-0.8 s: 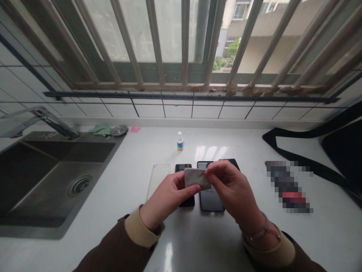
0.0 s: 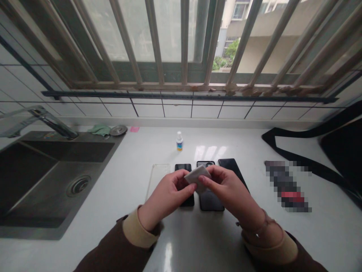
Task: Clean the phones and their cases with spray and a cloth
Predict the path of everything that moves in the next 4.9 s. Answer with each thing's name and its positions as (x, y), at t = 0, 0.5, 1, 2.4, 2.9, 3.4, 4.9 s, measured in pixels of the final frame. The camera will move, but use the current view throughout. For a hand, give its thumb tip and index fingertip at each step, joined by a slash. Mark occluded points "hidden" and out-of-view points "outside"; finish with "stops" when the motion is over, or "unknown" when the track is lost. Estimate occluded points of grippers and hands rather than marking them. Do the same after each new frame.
grey cleaning cloth: (197, 178) (189, 174) (197, 182) (166, 163) (146, 153) hidden (169, 162)
small white spray bottle: (179, 142) (179, 142) (179, 142) (179, 142) (182, 146) (165, 158) (159, 161)
small clear bottle cap: (179, 134) (179, 134) (179, 134) (179, 134) (184, 138) (170, 147) (192, 149)
left hand: (199, 185)/(194, 185) (193, 173)/(197, 174) (197, 178)/(202, 184) (162, 157)/(171, 156) (151, 145)/(149, 140) unknown
right hand: (199, 178)/(199, 179) (195, 188)/(195, 182) (200, 173)/(199, 180) (182, 136)/(179, 126) (184, 140)/(182, 137) (168, 148)/(170, 145) (192, 150)/(190, 147)

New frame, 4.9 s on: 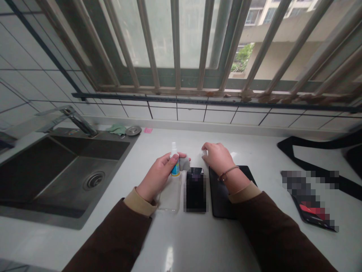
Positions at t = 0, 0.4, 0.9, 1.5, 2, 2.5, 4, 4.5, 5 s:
grey cleaning cloth: (184, 163) hidden hidden hidden (185, 172) (180, 162) (169, 158) (178, 165) (183, 164)
small white spray bottle: (175, 162) (177, 162) (181, 159) (181, 157) (186, 149) (197, 146) (183, 163) (205, 136) (186, 149)
left hand: (179, 155)/(186, 157) (188, 165)/(184, 164) (189, 168)/(188, 164) (187, 166)/(182, 160) (184, 161)/(192, 166) (181, 156)/(180, 148) (154, 147)/(172, 147) (179, 158)/(183, 157) (181, 159)/(185, 157)
right hand: (205, 153)/(203, 150) (181, 159)/(178, 156) (187, 152)/(177, 140) (185, 153)/(181, 141) (188, 145)/(190, 130) (189, 145)/(192, 127) (178, 161)/(170, 152) (198, 136)/(200, 134) (187, 145)/(184, 144)

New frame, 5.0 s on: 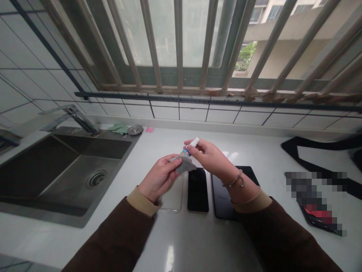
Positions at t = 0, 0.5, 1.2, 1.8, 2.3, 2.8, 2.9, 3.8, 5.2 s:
grey cleaning cloth: (185, 164) (183, 163) (183, 165) (183, 164) (183, 164) (181, 165) (181, 165) (190, 153) (188, 169)
small white spray bottle: (188, 149) (187, 149) (189, 150) (190, 145) (200, 148) stops
small clear bottle cap: (206, 153) (206, 152) (196, 141) (197, 134) (200, 137) (202, 140) stops
clear phone case: (173, 193) (173, 193) (173, 193) (173, 193) (173, 193) (173, 193) (173, 193) (171, 188) (182, 172)
left hand: (184, 159)/(187, 157) (183, 158)/(185, 157) (183, 158)/(186, 158) (184, 159)/(185, 157) (183, 159)/(186, 157) (182, 158)/(183, 156) (182, 158)/(182, 156) (171, 167)/(165, 172) (171, 150)/(189, 157)
right hand: (189, 146)/(186, 144) (208, 153)/(203, 150) (197, 140)/(196, 138) (191, 148)/(196, 129) (199, 150)/(198, 136) (197, 152)/(206, 129) (197, 147)/(206, 129) (193, 146)/(193, 152) (191, 159)/(192, 163)

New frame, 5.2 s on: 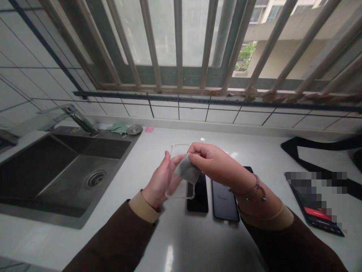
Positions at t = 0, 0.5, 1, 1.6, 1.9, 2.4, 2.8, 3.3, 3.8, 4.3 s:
grey cleaning cloth: (187, 169) (184, 167) (179, 150) (176, 149) (174, 150) (169, 164) (169, 180) (186, 137) (168, 174) (200, 131)
clear phone case: (181, 172) (181, 173) (182, 175) (181, 175) (179, 175) (175, 169) (172, 166) (179, 170) (171, 164) (176, 168)
left hand: (171, 150)/(189, 157) (172, 151)/(191, 150) (173, 153)/(192, 154) (172, 152)/(189, 151) (172, 152)/(188, 148) (166, 152)/(174, 146) (161, 151)/(172, 146) (169, 151)/(182, 147) (161, 151)/(171, 146) (166, 151)/(178, 148)
right hand: (191, 159)/(192, 163) (188, 157)/(188, 163) (181, 162)/(181, 168) (178, 161)/(176, 162) (176, 163)/(171, 159) (179, 175)/(170, 178) (175, 189)/(176, 191) (190, 148)/(186, 145) (178, 182)/(173, 181) (200, 140)/(197, 140)

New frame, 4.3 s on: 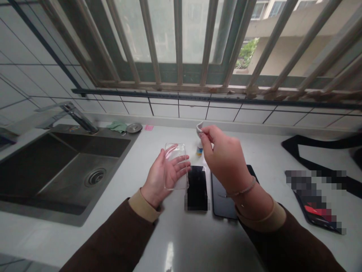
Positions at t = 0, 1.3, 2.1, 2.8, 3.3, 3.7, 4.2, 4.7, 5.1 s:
grey cleaning cloth: (200, 128) (178, 152) (174, 157) (174, 167) (191, 139) (180, 146) (182, 144) (194, 135) (171, 145)
clear phone case: (176, 166) (174, 167) (173, 166) (177, 167) (180, 168) (179, 180) (177, 179) (174, 171) (169, 163)
right hand: (199, 137)/(196, 138) (186, 147)/(181, 150) (180, 168)/(174, 168) (176, 160)/(176, 166) (200, 136)/(199, 138) (192, 144)/(189, 146) (192, 145)/(189, 148) (201, 135)/(199, 137) (181, 152)/(175, 150)

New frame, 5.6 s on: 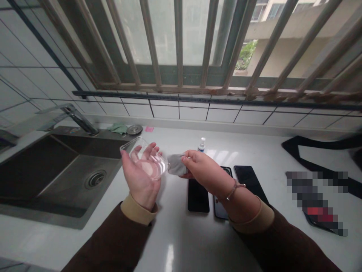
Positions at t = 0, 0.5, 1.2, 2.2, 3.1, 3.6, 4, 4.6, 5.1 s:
grey cleaning cloth: (177, 165) (170, 170) (199, 137) (176, 149) (173, 166) (189, 146) (166, 167) (169, 155) (169, 172)
clear phone case: (144, 158) (129, 153) (179, 171) (180, 172) (141, 158) (167, 167) (167, 173) (174, 182) (164, 169)
left hand: (123, 150)/(142, 148) (126, 164)/(136, 147) (168, 148)/(183, 151) (166, 151)/(167, 152) (115, 153)/(135, 151) (140, 146)/(159, 149) (151, 150)/(171, 151) (163, 152)/(180, 154) (144, 153)/(160, 152)
right hand: (180, 157)/(181, 163) (172, 164)/(169, 171) (204, 138)/(197, 135) (184, 160)/(174, 153) (177, 162)/(170, 167) (190, 149)/(183, 148) (171, 179)/(159, 177) (173, 171)/(163, 161) (177, 184)/(167, 183)

